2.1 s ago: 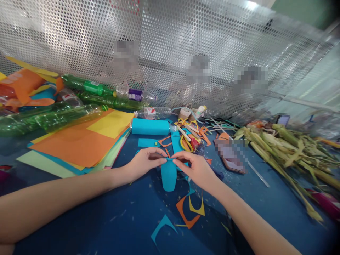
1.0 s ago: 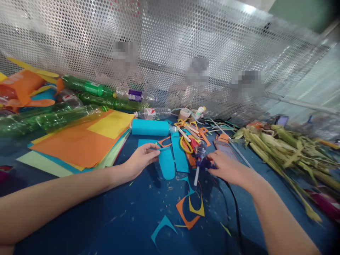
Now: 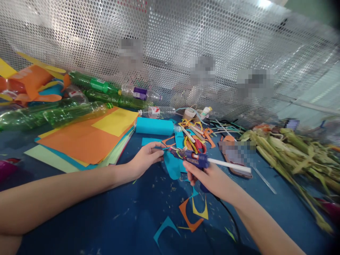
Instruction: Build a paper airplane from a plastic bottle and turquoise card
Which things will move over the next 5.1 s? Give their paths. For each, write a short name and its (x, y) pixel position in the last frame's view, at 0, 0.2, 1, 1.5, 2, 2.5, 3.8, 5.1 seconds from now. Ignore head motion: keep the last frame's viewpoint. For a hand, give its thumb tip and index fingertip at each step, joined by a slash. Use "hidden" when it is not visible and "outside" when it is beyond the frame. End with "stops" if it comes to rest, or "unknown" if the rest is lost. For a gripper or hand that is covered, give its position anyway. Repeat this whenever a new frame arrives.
dark blue hot glue gun: (195, 159) (195, 160) (195, 163) (195, 162) (197, 160) (194, 163) (196, 161) (203, 157)
right hand: (184, 163)/(189, 176) (183, 164)/(187, 176) (183, 165)/(187, 177) (184, 165)/(187, 177) (187, 163)/(191, 177) (182, 166)/(186, 176) (185, 165)/(187, 175) (193, 160)/(196, 172)

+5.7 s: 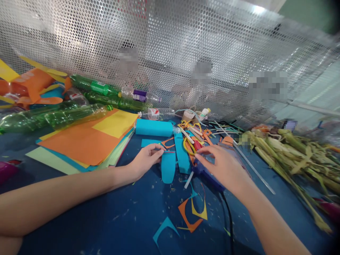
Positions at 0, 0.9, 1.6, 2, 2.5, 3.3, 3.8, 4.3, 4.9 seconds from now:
turquoise card wing with rounded tip: (168, 168) (175, 178) (176, 182) (172, 183) (170, 184) (171, 183) (171, 183) (170, 181) (169, 176)
left hand: (166, 150)/(165, 151) (173, 161)/(172, 159) (173, 165)/(173, 163) (171, 165)/(173, 165) (172, 167)/(173, 164) (172, 168)/(174, 166) (172, 169)/(173, 166) (171, 167)/(171, 164) (171, 163)/(174, 162)
right hand: (197, 156)/(198, 155) (179, 165)/(176, 159) (178, 166)/(175, 162) (176, 165)/(175, 164) (178, 168)/(174, 168) (178, 168)/(174, 168) (178, 169)/(172, 169) (178, 167)/(172, 166) (178, 165)/(175, 165)

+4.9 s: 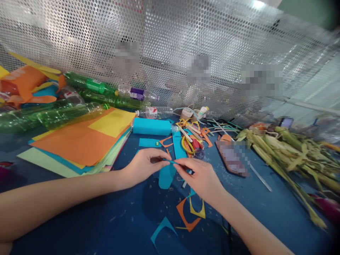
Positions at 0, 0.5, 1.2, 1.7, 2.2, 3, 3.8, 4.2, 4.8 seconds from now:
turquoise card wing with rounded tip: (167, 176) (169, 181) (168, 183) (168, 179) (167, 175) (166, 176) (124, 142) stops
left hand: (169, 163)/(172, 161) (170, 162)/(172, 160) (169, 164)/(172, 162) (169, 161)/(170, 159) (167, 161)/(168, 153) (167, 159)/(169, 158) (134, 134)/(140, 137) (138, 133)/(140, 136) (154, 146)/(150, 149)

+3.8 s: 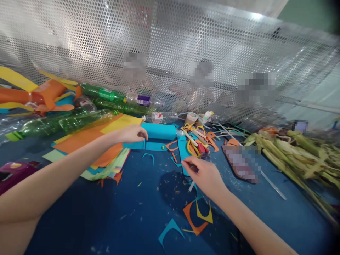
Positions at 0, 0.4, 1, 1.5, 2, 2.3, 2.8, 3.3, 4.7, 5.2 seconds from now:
turquoise card wing with rounded tip: (156, 147) (156, 147) (161, 147) (177, 168) (167, 156) (165, 187) (172, 182) (174, 200) (179, 187) (179, 189)
dark blue hot glue gun: hidden hidden hidden hidden hidden (213, 177) (213, 177) (213, 177) (198, 162) (196, 166)
left hand: (142, 138)/(148, 141) (146, 137)/(147, 140) (160, 149)/(157, 152) (166, 169)/(171, 169) (166, 154)/(171, 154) (169, 162)/(173, 162) (170, 177)/(174, 180) (170, 189)/(176, 195) (182, 221)/(180, 189) (181, 220)/(180, 191)
right hand: (185, 163)/(185, 165) (184, 164)/(185, 166) (185, 163)/(185, 166) (178, 173)/(173, 161) (188, 162)/(181, 159) (176, 180)/(169, 184) (175, 183)/(175, 184) (179, 181)/(178, 178) (189, 165)/(192, 178) (189, 170)/(199, 190)

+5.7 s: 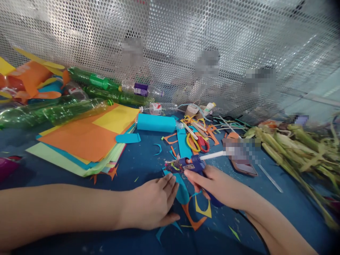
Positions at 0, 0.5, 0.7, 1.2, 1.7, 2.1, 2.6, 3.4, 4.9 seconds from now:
dark blue hot glue gun: (192, 166) (191, 167) (192, 167) (197, 165) (214, 161) (209, 177) (209, 177) hidden hidden
small orange card strip: (174, 151) (174, 151) (174, 151) (174, 151) (174, 151) (174, 151) (172, 150) (170, 166) (170, 164)
right hand: (185, 170)/(196, 189) (186, 171)/(198, 190) (186, 172)/(199, 191) (192, 169)/(206, 188) (206, 166)/(210, 161) (206, 158)/(207, 158) (174, 152)/(176, 154) (177, 167)/(175, 169) (176, 163)/(175, 167)

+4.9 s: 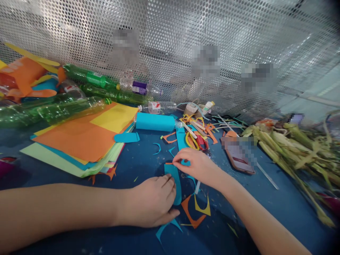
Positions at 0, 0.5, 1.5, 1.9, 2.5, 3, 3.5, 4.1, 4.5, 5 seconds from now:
turquoise card wing with rounded tip: (174, 183) (174, 183) (174, 187) (174, 186) (175, 187) (175, 187) (174, 186) (169, 174) (169, 168) (167, 156)
left hand: (178, 215)/(177, 188) (179, 215)/(176, 189) (174, 173)/(174, 169) (171, 167)/(172, 167) (171, 168)/(172, 167) (170, 171)/(168, 173) (170, 169)/(172, 170) (169, 157)/(171, 157) (168, 152)/(168, 151) (163, 143)/(164, 140)
right hand: (176, 163)/(174, 166) (174, 166)/(174, 169) (175, 168)/(174, 169) (175, 167)/(173, 165) (175, 168)/(175, 168) (178, 169)/(179, 172) (183, 167)/(182, 171) (179, 159)/(176, 159) (178, 155)/(173, 153) (216, 180)/(218, 170)

